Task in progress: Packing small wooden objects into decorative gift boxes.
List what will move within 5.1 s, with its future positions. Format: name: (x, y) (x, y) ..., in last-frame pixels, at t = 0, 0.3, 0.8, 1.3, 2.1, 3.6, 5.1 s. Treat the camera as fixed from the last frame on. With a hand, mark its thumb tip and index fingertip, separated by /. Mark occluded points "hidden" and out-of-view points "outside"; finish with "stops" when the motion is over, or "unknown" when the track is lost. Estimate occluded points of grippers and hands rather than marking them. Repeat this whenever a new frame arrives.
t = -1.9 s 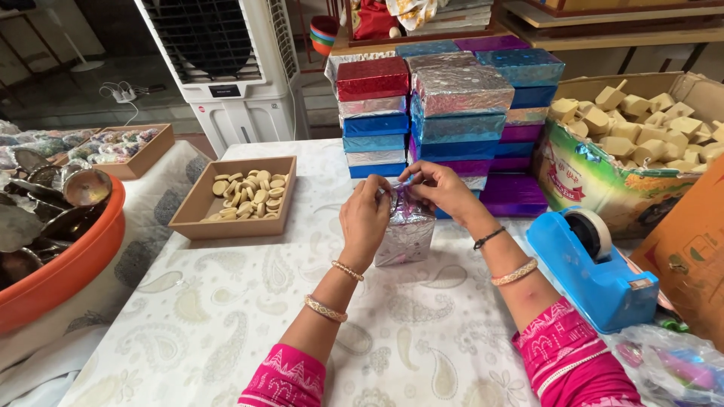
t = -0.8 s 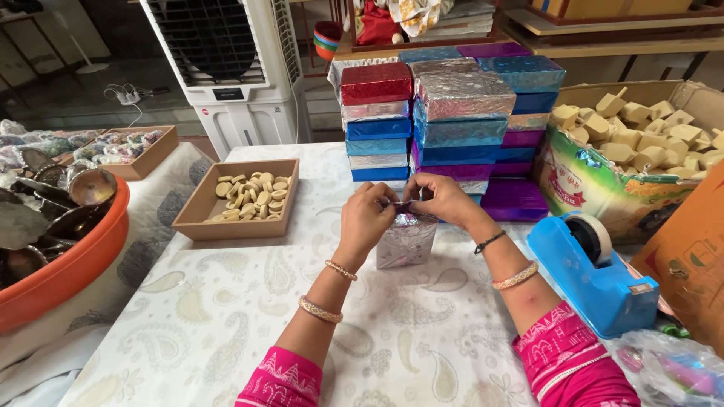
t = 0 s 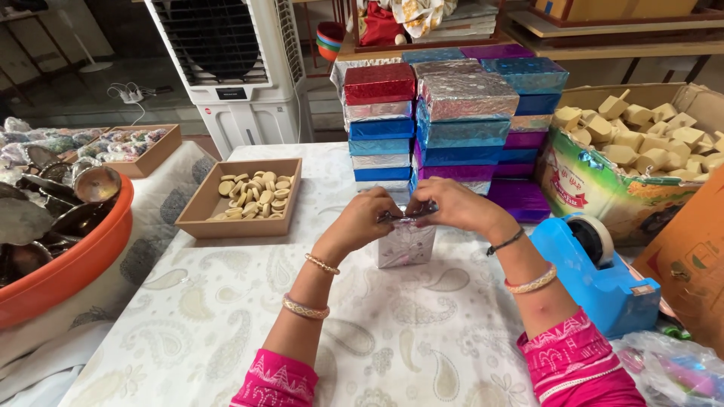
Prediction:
left hand: (391, 227)/(397, 215) (388, 222)/(396, 210) (390, 217)/(394, 209) (391, 217)/(392, 189) (394, 222)/(402, 210) (391, 225)/(400, 215) (391, 225)/(400, 215)
right hand: (416, 230)/(410, 213) (416, 218)/(411, 207) (413, 215)/(410, 203) (416, 214)/(413, 205) (418, 213)/(421, 204) (651, 277)/(662, 281) (643, 299)/(656, 293)

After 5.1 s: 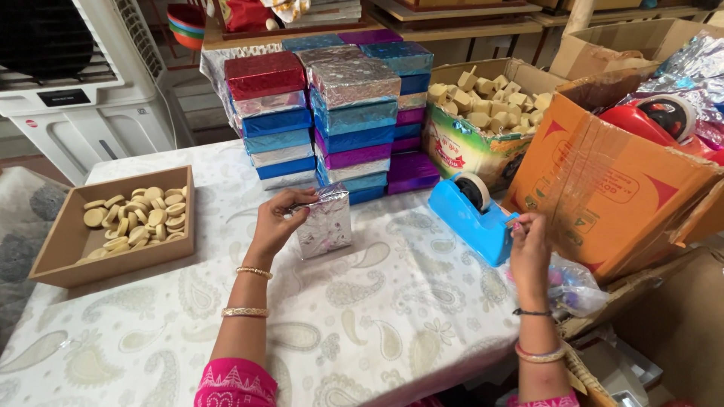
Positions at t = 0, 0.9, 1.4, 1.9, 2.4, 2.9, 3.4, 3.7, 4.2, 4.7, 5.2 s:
left hand: (308, 211)/(315, 200) (307, 211)/(314, 199) (309, 211)/(315, 201) (307, 212)/(314, 202) (308, 214)/(315, 202) (307, 215)/(314, 202) (307, 214)/(314, 202) (306, 213)/(313, 201) (319, 213)/(312, 193) (368, 249)/(369, 223) (313, 215)/(295, 204)
right hand: (514, 226)/(521, 220) (516, 230)/(516, 231) (520, 232)/(520, 232) (420, 218)/(420, 218) (322, 192)/(328, 191) (320, 197)/(329, 194) (332, 192)/(328, 186) (320, 197)/(326, 194) (343, 176)/(346, 172) (349, 210)/(359, 200) (351, 206)/(355, 206)

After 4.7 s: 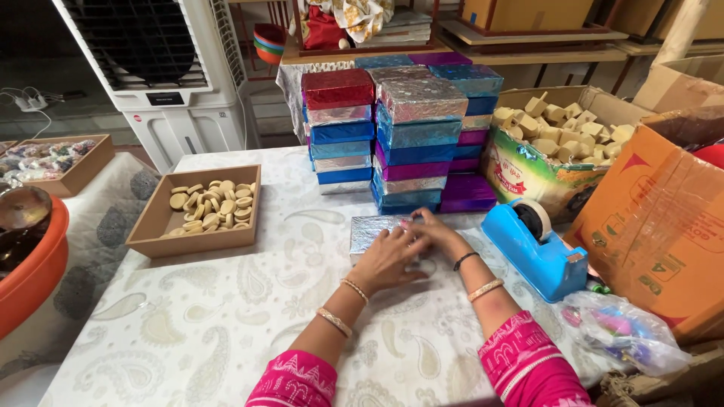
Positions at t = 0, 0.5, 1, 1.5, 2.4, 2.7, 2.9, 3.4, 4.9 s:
silver foil-wrapped gift box: (377, 234) (384, 234) (382, 231) (385, 223) (494, 157) (475, 157) (470, 170) (467, 179) (466, 182)
left hand: (419, 262)/(422, 236) (367, 222)/(351, 210) (360, 224)/(343, 209) (359, 221)/(344, 201) (384, 233)/(386, 226) (386, 235)/(388, 230) (388, 236)/(389, 231) (389, 242)/(390, 236) (404, 265)/(396, 237)
right hand: (402, 222)/(411, 213) (405, 218)/(408, 218) (408, 212)/(407, 216) (406, 226)/(404, 204) (506, 150)/(529, 152) (491, 143)/(515, 137) (486, 152)/(498, 151) (473, 168)/(503, 151) (631, 83)/(650, 84)

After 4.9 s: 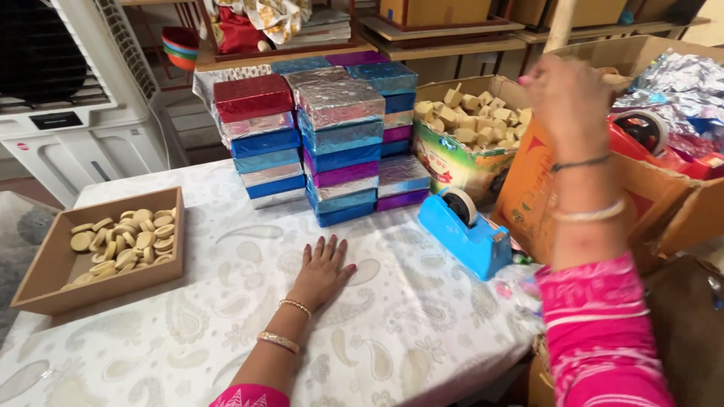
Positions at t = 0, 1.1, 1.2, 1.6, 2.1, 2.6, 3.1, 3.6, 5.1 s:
white box base with silver lining: hidden outside outside outside outside hidden hidden hidden (675, 375)
pink cardboard box lid: hidden (609, 379) (609, 379) (609, 379) (630, 391) outside outside outside (656, 357)
left hand: (354, 267)/(343, 240) (359, 274)/(349, 247) (357, 277)/(348, 249) (353, 282)/(345, 252) (364, 279)/(357, 248) (362, 279)/(355, 249) (361, 282)/(354, 251) (362, 282)/(354, 251) (363, 276)/(357, 248)
right hand: (520, 79)/(535, 80) outside outside (676, 367)/(664, 371) (629, 387)/(629, 377) (650, 400)/(644, 404) outside outside (619, 307)/(608, 285)

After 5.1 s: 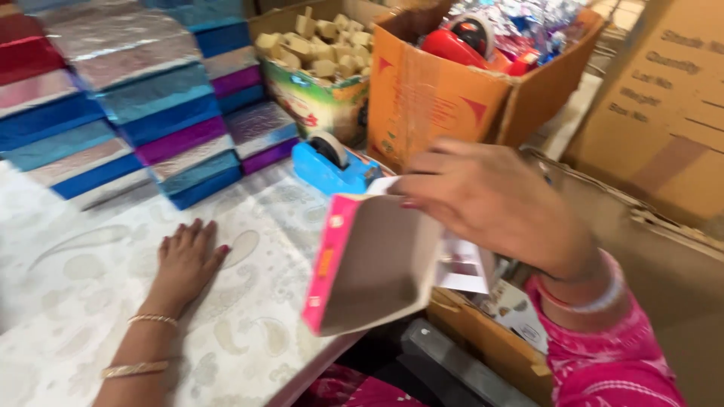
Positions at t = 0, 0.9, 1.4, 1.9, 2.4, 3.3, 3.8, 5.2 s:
white box base with silver lining: (458, 258) (178, 269) (159, 277) (147, 274) (133, 269) stops
pink cardboard box lid: (371, 265) (199, 217) (229, 213) (234, 230) stops
left hand: (225, 250)/(210, 223) (164, 246)/(168, 237) (142, 247)/(141, 238) (139, 250)/(130, 240) (123, 247)/(121, 240) (120, 252)/(123, 247) stops
right hand: (404, 212)/(396, 193) (203, 191)/(187, 177) (244, 184)/(248, 187) (250, 208)/(271, 213) (223, 138)/(262, 160) (321, 69)/(336, 65) (319, 75)/(332, 77) (306, 75)/(325, 72)

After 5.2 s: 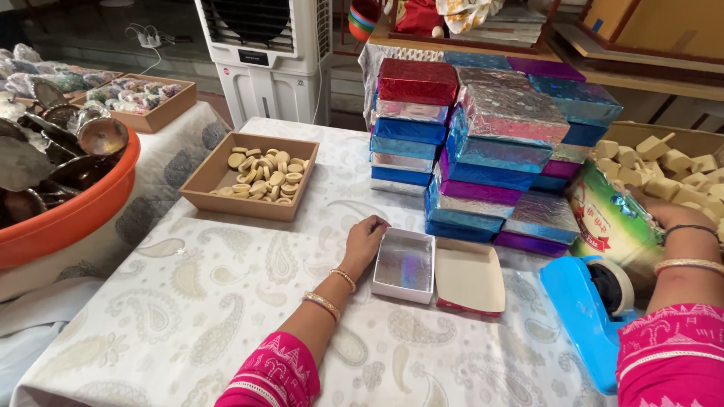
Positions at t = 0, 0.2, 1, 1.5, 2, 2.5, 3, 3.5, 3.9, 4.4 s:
wooden spinning top: hidden hidden hidden outside (505, 217) (451, 233) (433, 244) (433, 242) stops
wooden spinning top: hidden hidden hidden (698, 150) (501, 251) (465, 252) (483, 237) (474, 234) (471, 236) (467, 243)
left hand: (384, 226)/(386, 226) (385, 226)/(387, 226) (388, 224)/(390, 225) (392, 222)/(395, 222) (454, 242)/(453, 202) (454, 241)/(456, 217) (432, 246)/(429, 235) (417, 249)/(422, 235) (420, 245)/(428, 229) (429, 244)/(426, 232)
right hand: (627, 191)/(650, 198) (628, 194)/(638, 188) (627, 201)/(639, 187) (717, 143)/outside (501, 241)/(503, 204) (464, 244)/(463, 221) (505, 228)/(487, 223) (475, 239)/(475, 224) (473, 241)/(472, 226) (462, 249)/(463, 231)

